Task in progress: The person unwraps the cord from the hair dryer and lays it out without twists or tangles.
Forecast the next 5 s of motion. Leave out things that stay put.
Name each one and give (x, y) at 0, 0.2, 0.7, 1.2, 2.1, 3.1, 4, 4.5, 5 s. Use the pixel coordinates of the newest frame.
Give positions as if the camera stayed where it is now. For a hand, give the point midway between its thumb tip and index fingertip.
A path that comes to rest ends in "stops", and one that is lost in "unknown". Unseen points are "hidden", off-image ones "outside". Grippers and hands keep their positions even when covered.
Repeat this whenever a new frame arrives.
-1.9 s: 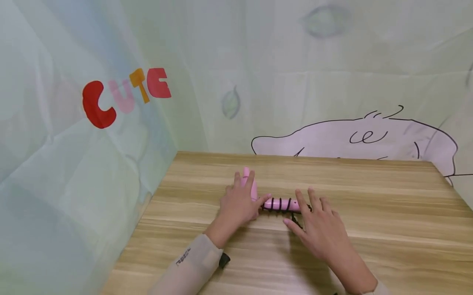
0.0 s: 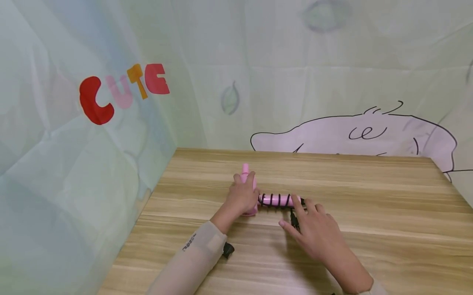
pink hair dryer with black cord: (266, 199) (266, 199) (266, 199) (266, 199) (265, 200) (264, 195) (264, 194) (267, 206) (267, 212)
left hand: (247, 178) (247, 178) (246, 178) (246, 178) (246, 178) (245, 174) (246, 174) (253, 184) (256, 188)
right hand: (277, 205) (277, 205) (277, 206) (278, 218) (284, 217) (287, 211) (292, 204) (298, 202) (296, 196)

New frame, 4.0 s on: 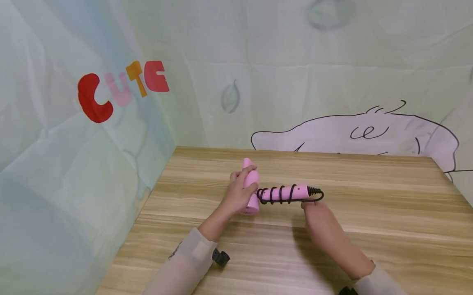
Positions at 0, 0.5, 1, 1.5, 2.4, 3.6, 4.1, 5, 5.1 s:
pink hair dryer with black cord: (266, 194) (269, 206) (269, 212) (269, 210) (268, 200) (265, 190) (264, 189) (264, 195) (264, 197)
left hand: (248, 174) (254, 184) (258, 187) (257, 184) (250, 175) (244, 168) (243, 167) (243, 171) (244, 171)
right hand: (294, 204) (300, 202) (298, 196) (297, 194) (291, 205) (289, 216) (290, 212) (302, 203) (304, 202)

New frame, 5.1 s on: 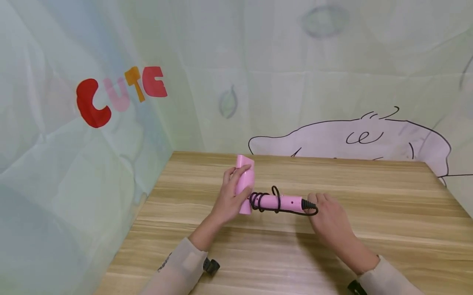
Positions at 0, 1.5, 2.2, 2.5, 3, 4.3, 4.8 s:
pink hair dryer with black cord: (262, 201) (264, 213) (263, 211) (261, 209) (258, 204) (253, 194) (255, 195)
left hand: (242, 176) (247, 184) (245, 183) (243, 181) (239, 179) (232, 173) (235, 173)
right hand: (302, 206) (299, 197) (296, 197) (294, 200) (291, 204) (290, 216) (292, 215)

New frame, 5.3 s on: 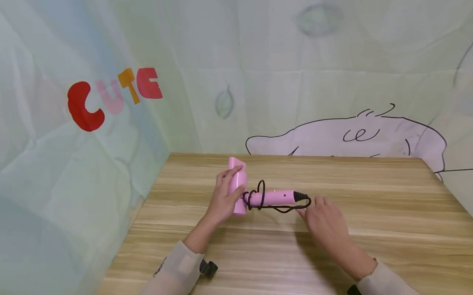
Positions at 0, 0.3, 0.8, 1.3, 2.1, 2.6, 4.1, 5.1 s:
pink hair dryer with black cord: (253, 199) (256, 203) (260, 209) (261, 219) (260, 220) (254, 206) (242, 193) (241, 209)
left hand: (234, 175) (237, 177) (243, 182) (247, 190) (244, 192) (235, 182) (221, 173) (227, 182)
right hand: (296, 213) (300, 208) (302, 202) (301, 195) (299, 187) (299, 188) (303, 200) (305, 196)

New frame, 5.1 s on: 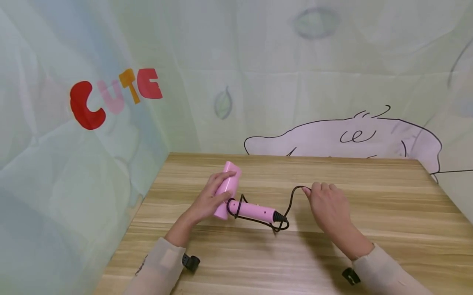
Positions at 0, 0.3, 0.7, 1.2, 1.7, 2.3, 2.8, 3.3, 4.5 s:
pink hair dryer with black cord: (239, 207) (239, 212) (239, 213) (239, 210) (237, 217) (230, 202) (220, 190) (219, 188) (227, 189)
left hand: (225, 181) (227, 185) (227, 186) (225, 184) (228, 189) (216, 178) (199, 171) (197, 171) (206, 168)
right hand: (302, 195) (301, 193) (302, 185) (303, 183) (308, 182) (318, 175) (315, 178) (309, 184) (312, 187)

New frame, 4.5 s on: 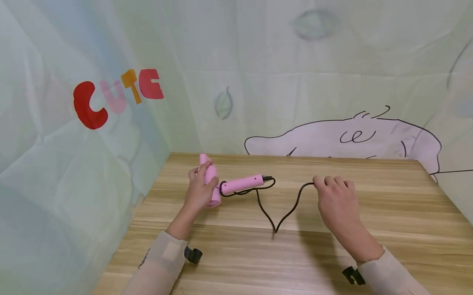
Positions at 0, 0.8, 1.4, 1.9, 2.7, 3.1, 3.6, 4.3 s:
pink hair dryer with black cord: (227, 188) (230, 200) (229, 209) (225, 203) (215, 190) (211, 184) (205, 181) (207, 182)
left hand: (207, 168) (217, 175) (218, 181) (211, 178) (194, 172) (189, 169) stops
right hand: (311, 187) (308, 193) (313, 182) (318, 173) (328, 170) (320, 174) (323, 174) (329, 178)

